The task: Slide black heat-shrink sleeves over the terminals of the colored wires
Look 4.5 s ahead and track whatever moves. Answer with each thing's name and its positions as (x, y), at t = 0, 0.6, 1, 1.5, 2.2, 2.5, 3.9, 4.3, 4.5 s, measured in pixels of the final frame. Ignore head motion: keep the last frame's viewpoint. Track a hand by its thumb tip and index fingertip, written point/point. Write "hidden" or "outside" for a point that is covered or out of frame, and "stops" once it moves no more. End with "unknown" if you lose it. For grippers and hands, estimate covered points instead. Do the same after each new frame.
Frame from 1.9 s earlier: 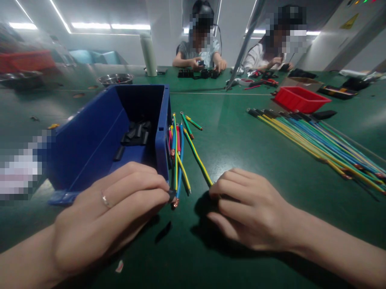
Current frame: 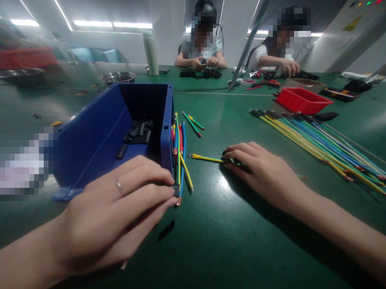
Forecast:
thick yellow-green wire with ring terminal: (230, 162) (236, 162) (239, 175) (235, 183) (236, 187) (237, 190) (235, 187) (236, 184) (236, 184)
black heat-shrink sleeve: (174, 191) (173, 191) (171, 193) (168, 193) (169, 192) (169, 192) (183, 191) (186, 188) (187, 188)
left hand: (167, 192)/(176, 197) (167, 193)/(169, 189) (171, 197)/(173, 189) (169, 195)/(173, 193) (170, 197)/(177, 196) (170, 196)/(177, 193) (170, 205)/(170, 184) (163, 195)/(167, 186) (162, 193)/(168, 186)
right hand: (227, 164)/(225, 162) (230, 160)/(226, 162) (227, 173)/(229, 177) (227, 183)/(224, 184) (223, 186)/(220, 190) (223, 191)/(222, 197) (233, 184)/(231, 187) stops

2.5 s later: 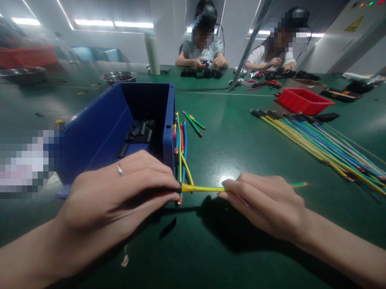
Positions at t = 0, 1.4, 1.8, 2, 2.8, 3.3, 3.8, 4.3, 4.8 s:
black heat-shrink sleeve: (173, 189) (187, 189) (190, 186) (191, 186) (190, 188) (191, 190) (193, 193) (192, 198) (193, 198)
left hand: (174, 194)/(181, 191) (175, 202)/(174, 182) (168, 192)/(171, 184) (166, 190)/(172, 184) (165, 191)/(175, 188) (168, 192)/(179, 188) (170, 194)/(182, 191) (166, 193)/(178, 196) (167, 194)/(179, 195)
right hand: (226, 190)/(224, 195) (236, 183)/(234, 185) (236, 182)/(235, 184) (237, 182)/(236, 184) (234, 183)/(232, 188) (232, 184)/(231, 191) (230, 189)/(227, 194) (228, 192)/(225, 196) (227, 195)/(222, 198)

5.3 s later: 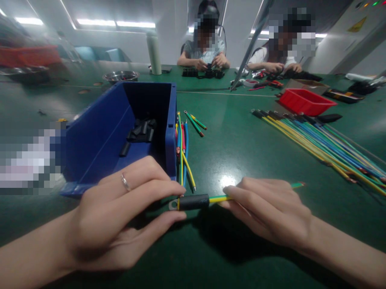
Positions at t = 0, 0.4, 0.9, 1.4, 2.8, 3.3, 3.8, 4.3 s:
thick yellow-green wire with ring terminal: (235, 196) (237, 195) (238, 193) (242, 191) (242, 152) (240, 148) (239, 153) (245, 151)
black heat-shrink sleeve: (194, 202) (196, 200) (200, 197) (206, 197) (217, 125) (218, 130) (214, 135) (217, 133)
left hand: (172, 200)/(184, 195) (173, 200)/(183, 198) (173, 199)/(186, 195) (171, 196)/(186, 195) (169, 173)/(152, 192) (167, 176)/(151, 195) (168, 174)/(149, 195) (176, 193)/(148, 194)
right hand: (229, 197)/(223, 198) (230, 196)/(225, 197) (230, 194)/(225, 195) (233, 193)/(228, 193) (237, 147)/(239, 164) (244, 154)/(234, 148) (248, 157)/(243, 159) (254, 156)/(253, 158)

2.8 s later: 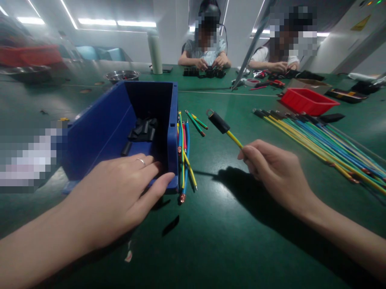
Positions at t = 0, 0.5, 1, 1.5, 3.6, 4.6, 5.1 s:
thick yellow-green wire with ring terminal: (245, 150) (242, 147) (241, 152) (247, 150) (285, 131) (292, 134) (292, 134)
black heat-shrink sleeve: (220, 123) (220, 129) (216, 134) (218, 132) (258, 113) (262, 113) (262, 113)
thin yellow-green wire with ring terminal: (186, 159) (186, 159) (186, 159) (186, 159) (186, 159) (186, 159) (196, 153)
left hand: (172, 171)/(155, 190) (170, 174)/(154, 194) (171, 172)/(152, 193) (180, 190)/(150, 192) (178, 187)/(153, 188) (172, 187)/(159, 187) (163, 169)/(155, 178)
right hand: (240, 146)/(241, 163) (245, 153)/(235, 148) (249, 156)/(245, 158) (256, 155)/(255, 157) (290, 142)/(286, 151) (252, 147)/(245, 140) (215, 186)/(209, 182)

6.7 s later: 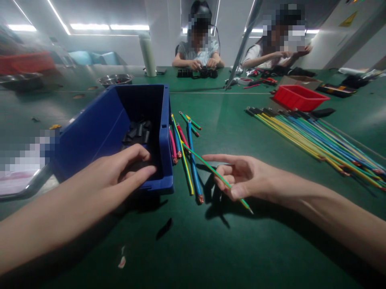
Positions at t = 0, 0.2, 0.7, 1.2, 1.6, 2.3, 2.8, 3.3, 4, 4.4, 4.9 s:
thin yellow-green wire with ring terminal: (216, 173) (215, 171) (245, 136) (228, 149) (230, 165) (228, 174) (226, 174) (224, 181) (224, 190) (224, 195) (224, 186)
black heat-shrink sleeve: hidden hidden (141, 158) (142, 170) (147, 174) (156, 181) (157, 184) (159, 189) (159, 195) (165, 200) (168, 189)
left hand: (150, 164)/(146, 165) (150, 166)/(146, 165) (151, 163)/(146, 160) (141, 176)/(151, 168) (144, 186)/(157, 169) (151, 197)/(169, 169) (153, 198)/(168, 171) (159, 197)/(170, 175) (152, 191)/(170, 178) (159, 204)/(176, 179) (158, 218)/(164, 170)
right hand: (227, 201)/(197, 159) (225, 206)/(198, 158) (219, 158)/(213, 153) (228, 152)/(217, 156) (225, 164)/(216, 168) (229, 173)/(201, 175) (230, 173)/(206, 173) (227, 179)/(197, 178) (223, 202)/(195, 186) (227, 201)/(193, 190) (233, 189)/(202, 175)

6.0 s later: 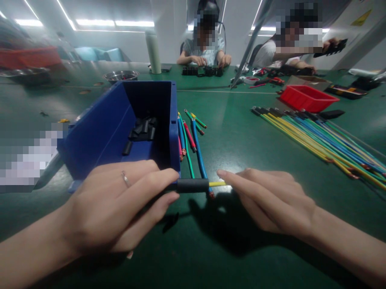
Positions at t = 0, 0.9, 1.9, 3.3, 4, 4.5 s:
thin yellow-green wire with ring terminal: (240, 183) (240, 186) (241, 189) (240, 185) (251, 171) (252, 176)
black heat-shrink sleeve: (192, 185) (198, 192) (197, 192) (200, 188) (222, 145) (222, 146)
left hand: (164, 189)/(178, 180) (168, 196)/(182, 185) (166, 193)/(181, 182) (156, 175)/(170, 169) (163, 163)/(151, 183) (159, 164)/(147, 189)
right hand: (243, 185)/(219, 175) (239, 189)/(213, 178) (240, 193)/(209, 186) (235, 183)/(223, 187) (238, 161)/(244, 167) (244, 169)/(251, 173)

